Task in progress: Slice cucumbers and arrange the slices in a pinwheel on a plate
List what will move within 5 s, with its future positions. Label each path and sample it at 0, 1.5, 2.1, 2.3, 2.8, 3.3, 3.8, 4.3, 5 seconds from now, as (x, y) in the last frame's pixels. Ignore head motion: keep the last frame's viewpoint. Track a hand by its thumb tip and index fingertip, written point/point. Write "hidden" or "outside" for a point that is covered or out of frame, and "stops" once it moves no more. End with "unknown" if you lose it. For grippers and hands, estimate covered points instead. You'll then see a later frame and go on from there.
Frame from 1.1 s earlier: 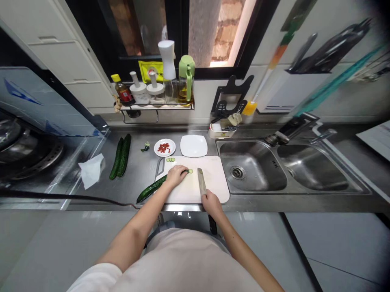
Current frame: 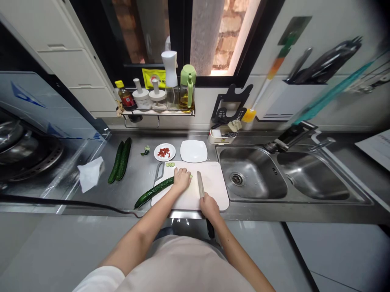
round cucumber slice: (191, 176) hidden (173, 165) stops
left hand: (191, 177)/(190, 175) (188, 171)/(190, 171) (173, 165)/(172, 163) (174, 164)/(172, 163) (172, 167)/(173, 166) (171, 168)/(174, 165) (172, 168)/(175, 166) (171, 168)/(172, 165) (179, 177)/(180, 174)

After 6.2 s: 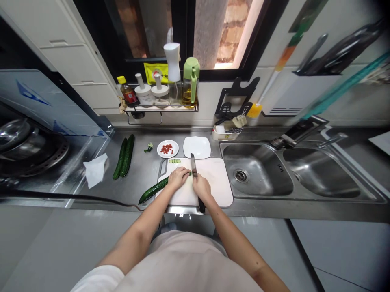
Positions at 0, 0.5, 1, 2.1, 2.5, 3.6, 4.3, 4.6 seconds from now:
kitchen knife with black handle: (194, 172) (193, 172) (194, 175) (194, 180) (195, 181) (193, 177) stops
right hand: (196, 178)/(195, 176) (194, 178)/(194, 177) (195, 181)/(194, 180) (196, 187)/(195, 187) (196, 187)/(195, 185) (194, 181)/(193, 180) stops

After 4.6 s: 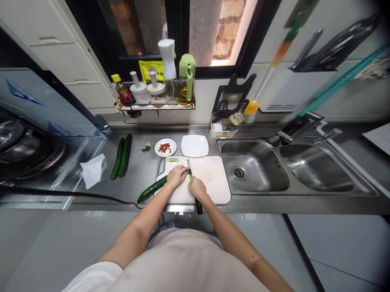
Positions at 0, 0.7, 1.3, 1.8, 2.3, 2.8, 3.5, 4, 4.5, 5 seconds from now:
kitchen knife with black handle: (191, 176) (192, 180) (191, 178) (190, 174) (192, 181) (193, 184) (201, 182) (201, 184) (202, 185) (202, 188)
left hand: (187, 172)/(189, 170) (187, 172)/(189, 170) (187, 172)/(189, 170) (187, 172)/(189, 170) (187, 172)/(189, 170) (187, 172)/(189, 169) (185, 171)/(187, 169) (181, 166)/(182, 164) (193, 177)/(192, 175) (192, 180)/(193, 178)
right hand: (192, 182)/(191, 181) (193, 187)/(192, 186) (193, 184)/(192, 184) (191, 180)/(191, 179) (193, 187)/(193, 187) (196, 192)/(194, 191) (206, 191)/(204, 188) (208, 191)/(207, 183) (208, 191)/(207, 181) (209, 194)/(206, 184)

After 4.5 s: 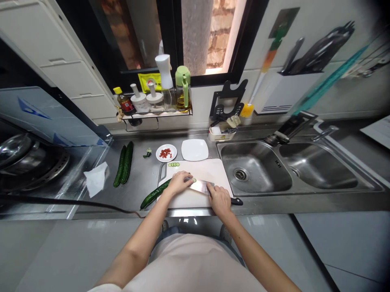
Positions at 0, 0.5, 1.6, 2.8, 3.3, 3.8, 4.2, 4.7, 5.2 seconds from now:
kitchen knife with black handle: (204, 188) (204, 191) (205, 192) (207, 192) (208, 189) (207, 187) (209, 181) (200, 178) (195, 177)
round cucumber slice: (194, 180) (194, 184) (177, 165) stops
left hand: (194, 180)/(193, 178) (193, 184)/(194, 181) (175, 166)/(175, 164) (179, 164)/(179, 164) (180, 166)/(180, 166) (186, 174)/(186, 173) (188, 176)/(188, 174) stops
right hand: (210, 194)/(208, 184) (211, 197)/(208, 187) (215, 198)/(212, 190) (217, 199)/(214, 190) (218, 197)/(214, 190) (214, 193)/(212, 188) (211, 187)/(208, 187) (201, 183)/(199, 181) (197, 182)/(195, 180)

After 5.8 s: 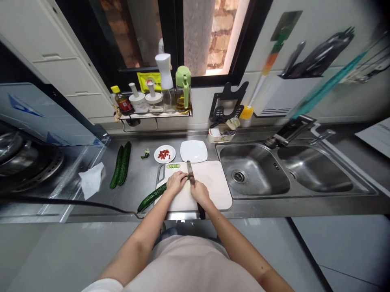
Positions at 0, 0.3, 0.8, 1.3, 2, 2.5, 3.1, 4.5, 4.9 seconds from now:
kitchen knife with black handle: (192, 179) (193, 179) (192, 180) (193, 185) (192, 185) (193, 189) (191, 184) (190, 183) (192, 187)
right hand: (194, 185)/(193, 182) (195, 185)/(194, 182) (194, 186)/(193, 183) (195, 192)/(194, 192) (194, 192)/(193, 192) (194, 195)/(194, 196) (193, 191)/(193, 191) (191, 189)/(191, 189) (193, 195)/(193, 195)

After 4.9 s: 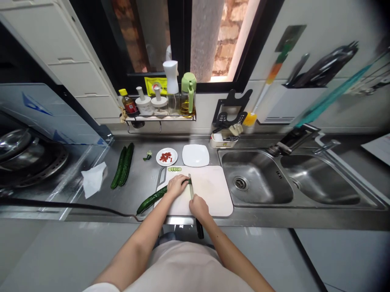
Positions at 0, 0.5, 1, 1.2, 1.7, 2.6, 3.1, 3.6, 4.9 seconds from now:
kitchen knife with black handle: (192, 191) (192, 190) (191, 186) (191, 187) (191, 188) (191, 186) (193, 191) (195, 198) (205, 191)
left hand: (188, 181)/(190, 179) (188, 181)/(190, 179) (188, 181)/(190, 179) (188, 181)/(190, 179) (188, 181)/(190, 179) (188, 181)/(190, 179) (187, 181)/(189, 179) (187, 181)/(189, 179) (184, 173)/(186, 171)
right hand: (193, 200)/(193, 199) (193, 197)/(193, 197) (192, 193)/(192, 193) (192, 193)/(192, 193) (193, 196)/(192, 196) (192, 193)/(191, 193) (195, 198)/(194, 199) (198, 204)/(196, 205) (212, 198)/(211, 189)

